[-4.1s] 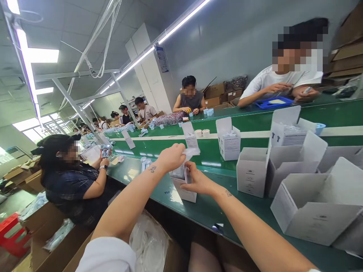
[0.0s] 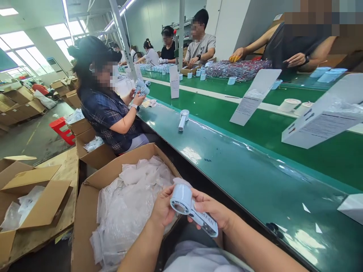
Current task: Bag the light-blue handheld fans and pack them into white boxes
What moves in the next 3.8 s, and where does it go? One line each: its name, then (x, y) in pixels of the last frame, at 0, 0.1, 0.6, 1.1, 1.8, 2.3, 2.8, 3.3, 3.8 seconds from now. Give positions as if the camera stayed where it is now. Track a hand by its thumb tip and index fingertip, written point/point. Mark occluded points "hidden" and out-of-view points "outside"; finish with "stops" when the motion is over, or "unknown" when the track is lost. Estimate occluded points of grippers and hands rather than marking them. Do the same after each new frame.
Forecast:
light-blue handheld fan: (192, 206) (199, 211) (231, 238) (256, 238) (263, 236) outside hidden (307, 173) outside
translucent plastic bag: (178, 184) (179, 187) (199, 187) (209, 179) (237, 202) (362, 239) outside (273, 163) (343, 136)
white product box: hidden hidden outside outside outside outside outside outside (308, 169)
left hand: (180, 193)/(180, 190) (181, 192)/(180, 192) (198, 197)/(199, 200) (207, 206)/(216, 204) (249, 236)/(256, 240) outside/(317, 211) outside (271, 137)/(249, 135) (321, 96)/(290, 98)
right hand: (194, 206)/(181, 193) (202, 210)/(188, 197) (227, 230)/(198, 192) (233, 212)/(225, 202) (241, 217)/(242, 218) outside outside outside (351, 201)/outside

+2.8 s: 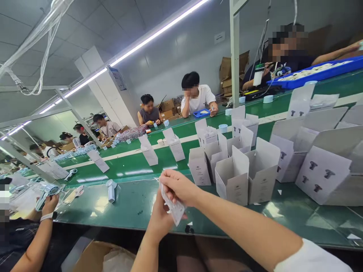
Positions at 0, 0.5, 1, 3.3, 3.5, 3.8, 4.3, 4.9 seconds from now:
light-blue handheld fan: (172, 202) (145, 204) (143, 181) hidden hidden hidden hidden hidden
translucent plastic bag: (172, 202) (144, 202) (141, 181) hidden hidden hidden hidden hidden
white product box: (199, 168) (196, 156) (173, 183) (171, 150) stops
light-blue handheld fan: (111, 190) (111, 190) (111, 190) (112, 188) (112, 197) (148, 235) outside outside
left hand: (188, 215)/(172, 184) (129, 192)/(130, 192) (122, 175)/(121, 174) (119, 186)/(113, 185) (117, 197)/(115, 202) (147, 256)/(151, 262) outside outside
right hand: (157, 177)/(161, 181) (190, 164)/(188, 156) (173, 196)/(160, 184) unknown

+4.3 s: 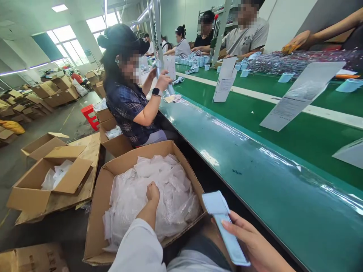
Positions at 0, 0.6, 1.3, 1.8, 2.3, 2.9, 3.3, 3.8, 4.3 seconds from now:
light-blue handheld fan: (225, 225) (208, 227) (243, 240) (249, 235) (256, 230) (266, 216) (275, 209) outside hidden
translucent plastic bag: (154, 184) (194, 194) (247, 203) (253, 213) outside (339, 253) outside hidden hidden
left hand: (160, 184)/(159, 183) (205, 213)/(203, 214) (233, 229)/(239, 236) (261, 247)/(258, 246) (315, 229)/(283, 229) (350, 235)/(301, 188) outside unknown
right hand: (221, 219)/(214, 212) (219, 235)/(195, 206) (269, 254)/(243, 220) unknown

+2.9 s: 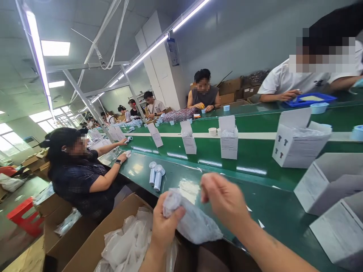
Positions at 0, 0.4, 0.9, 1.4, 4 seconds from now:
light-blue handheld fan: (193, 221) (199, 213) (228, 194) (280, 177) hidden
translucent plastic bag: (191, 219) (199, 213) (226, 194) (277, 176) hidden
white product box: (343, 238) (343, 238) outside (297, 224) (213, 143)
left hand: (185, 207)/(175, 193) (213, 220)/(200, 193) (194, 159)/(196, 165) (230, 142)/(227, 153) (167, 188)/(167, 193)
right hand: (197, 179)/(198, 191) (200, 237)/(186, 199) outside (318, 229)/(292, 189) (188, 199)/(189, 201)

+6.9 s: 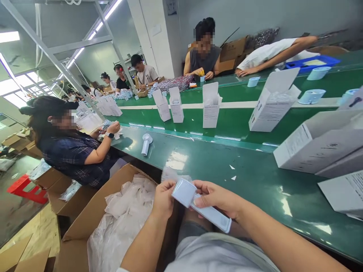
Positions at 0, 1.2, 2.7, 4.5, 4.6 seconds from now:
light-blue handheld fan: (200, 204) (232, 173) outside hidden hidden
translucent plastic bag: (172, 178) (228, 179) outside hidden hidden
white product box: (343, 193) (343, 193) (280, 203) (201, 111) (201, 111)
light-blue handheld fan: (146, 144) (146, 144) (146, 144) (148, 144) (153, 149)
left hand: (180, 184)/(177, 188) (218, 156)/(219, 159) outside (152, 151)/(149, 152) (158, 157)/(157, 159)
right hand: (195, 205)/(186, 192) (227, 172)/(235, 175) (355, 230)/outside (184, 164)/(184, 167) (170, 157)/(171, 160)

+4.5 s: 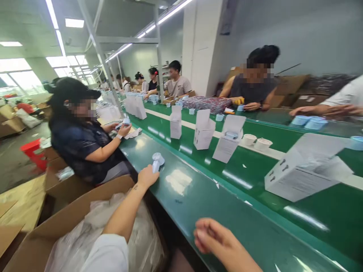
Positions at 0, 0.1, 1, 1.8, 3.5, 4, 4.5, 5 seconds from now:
light-blue handheld fan: (157, 162) (160, 174) outside outside (249, 239) (223, 192) (205, 148) (243, 186)
translucent plastic bag: hidden hidden (113, 239) (141, 236) (236, 227) (218, 189) (201, 147) (232, 178)
white product box: (204, 134) (204, 134) (204, 134) (204, 134) (204, 134) (204, 134) (213, 139) (210, 182)
left hand: (158, 175)/(154, 174) (164, 188)/(161, 189) (119, 225)/(119, 227) (134, 252)/(136, 254) (232, 191)/(224, 197) (218, 171)/(211, 168) (188, 130)/(187, 132) (215, 166)/(222, 169)
right hand: (199, 228)/(196, 229) (182, 208)/(180, 208) (161, 263)/(158, 263) outside (263, 212)/(272, 215) (215, 147)/(215, 150) (222, 126)/(226, 123) (243, 183)/(243, 188)

